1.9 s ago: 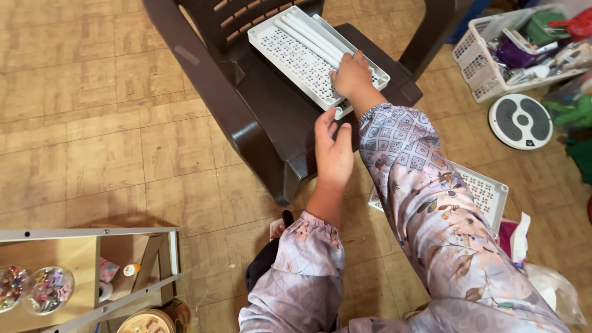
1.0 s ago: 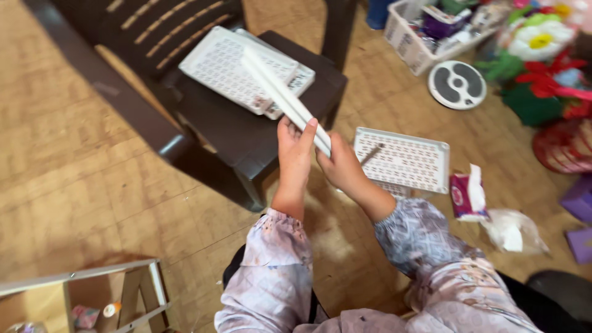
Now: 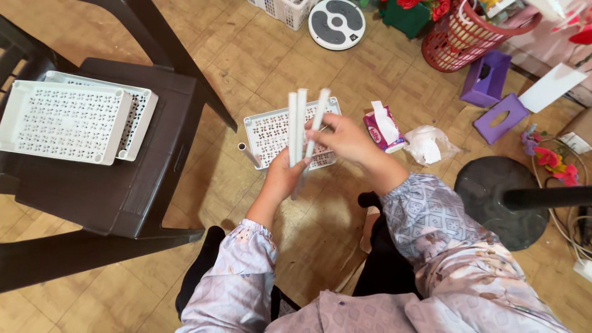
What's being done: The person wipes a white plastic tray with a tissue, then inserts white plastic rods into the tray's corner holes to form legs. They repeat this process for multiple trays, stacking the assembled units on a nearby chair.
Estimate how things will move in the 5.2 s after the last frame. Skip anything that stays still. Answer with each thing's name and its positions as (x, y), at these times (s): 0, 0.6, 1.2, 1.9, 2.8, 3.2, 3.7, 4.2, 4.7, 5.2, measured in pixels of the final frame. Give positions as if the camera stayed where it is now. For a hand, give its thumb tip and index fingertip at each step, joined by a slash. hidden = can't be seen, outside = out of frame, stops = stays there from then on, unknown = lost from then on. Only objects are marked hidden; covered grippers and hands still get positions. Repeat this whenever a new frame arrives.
white plastic rod: (312, 139) (374, 121) (362, 127) (365, 120) (346, 114) (251, 121) (309, 149) (364, 121) (359, 127) (356, 120)
white plastic rod: (301, 134) (285, 117) (287, 120) (295, 122) (293, 117) (268, 122) (337, 170) (304, 125) (309, 123) (305, 120)
white plastic rod: (292, 132) (276, 124) (277, 126) (287, 127) (284, 123) (257, 122) (330, 170) (295, 132) (297, 133) (293, 127)
left hand: (308, 160)/(307, 148) (292, 150)/(291, 142) (293, 151)/(291, 143) (299, 153)/(298, 145) (296, 148)/(296, 141) (290, 140)/(292, 131) (309, 183)/(317, 172) (291, 150)/(289, 141) (292, 150)/(291, 142) (298, 148)/(297, 145)
right hand: (314, 133)/(310, 126) (374, 109)/(371, 113) (355, 127)/(360, 126) (319, 124)/(321, 98) (368, 107)/(367, 101) (315, 147)/(314, 142) (326, 137)/(316, 127) (363, 115)/(366, 116) (353, 129)/(357, 128) (332, 140)/(335, 134)

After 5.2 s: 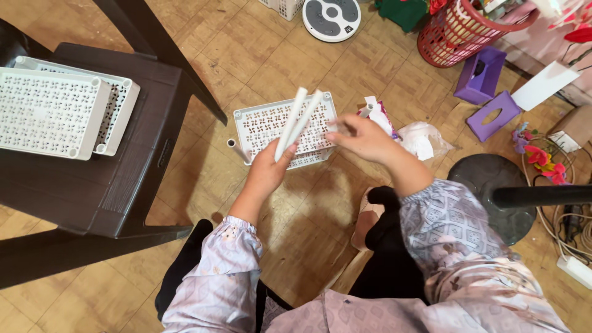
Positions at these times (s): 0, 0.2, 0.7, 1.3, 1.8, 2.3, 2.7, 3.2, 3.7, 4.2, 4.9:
white plastic rod: (304, 120) (312, 124) (395, 44) (363, 74) (345, 67) (334, 65) stops
white plastic rod: (290, 125) (299, 128) (275, 112) (280, 111) (280, 110) (284, 109) (277, 97) (264, 106) (122, 130) (174, 112) (201, 109)
left hand: (295, 148)/(293, 144) (301, 150)/(301, 149) (285, 132)/(287, 135) (288, 131)/(288, 135) (287, 129)/(287, 134) (289, 129)/(289, 134) (279, 122)/(279, 116) (276, 125)/(270, 113) (147, 125)/(126, 114) (181, 113)/(171, 103) (207, 112)/(200, 102)
right hand: (330, 139)/(333, 133) (315, 118)/(310, 113) (426, 36)/(423, 36) (376, 65)/(378, 65) (350, 67)/(354, 64) (337, 68)/(343, 66) (338, 84)/(343, 74) (374, 67)/(376, 62) (389, 63)/(387, 65) (310, 95)/(312, 96) (294, 99)/(295, 101)

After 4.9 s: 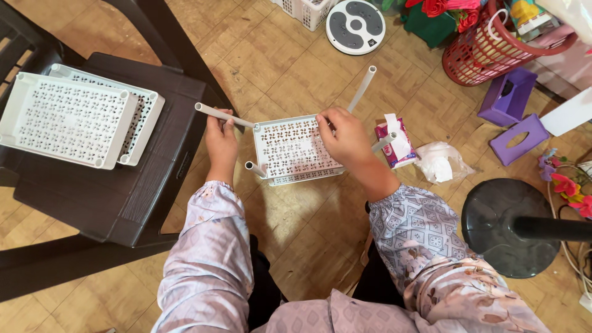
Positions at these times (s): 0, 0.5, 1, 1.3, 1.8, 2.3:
white plastic rod: (226, 117) (240, 110) (248, 112) (245, 109) (249, 110) (244, 112)
left hand: (230, 120)/(225, 110) (243, 116)/(242, 108) (250, 117)/(249, 108) (248, 115)/(248, 109) (253, 114)/(247, 106) (249, 115)/(242, 107)
right hand: (319, 118)/(320, 119) (317, 119)/(319, 120) (317, 120)/(320, 121) (318, 123)/(320, 125) (315, 136)/(317, 136) (311, 147)/(316, 147)

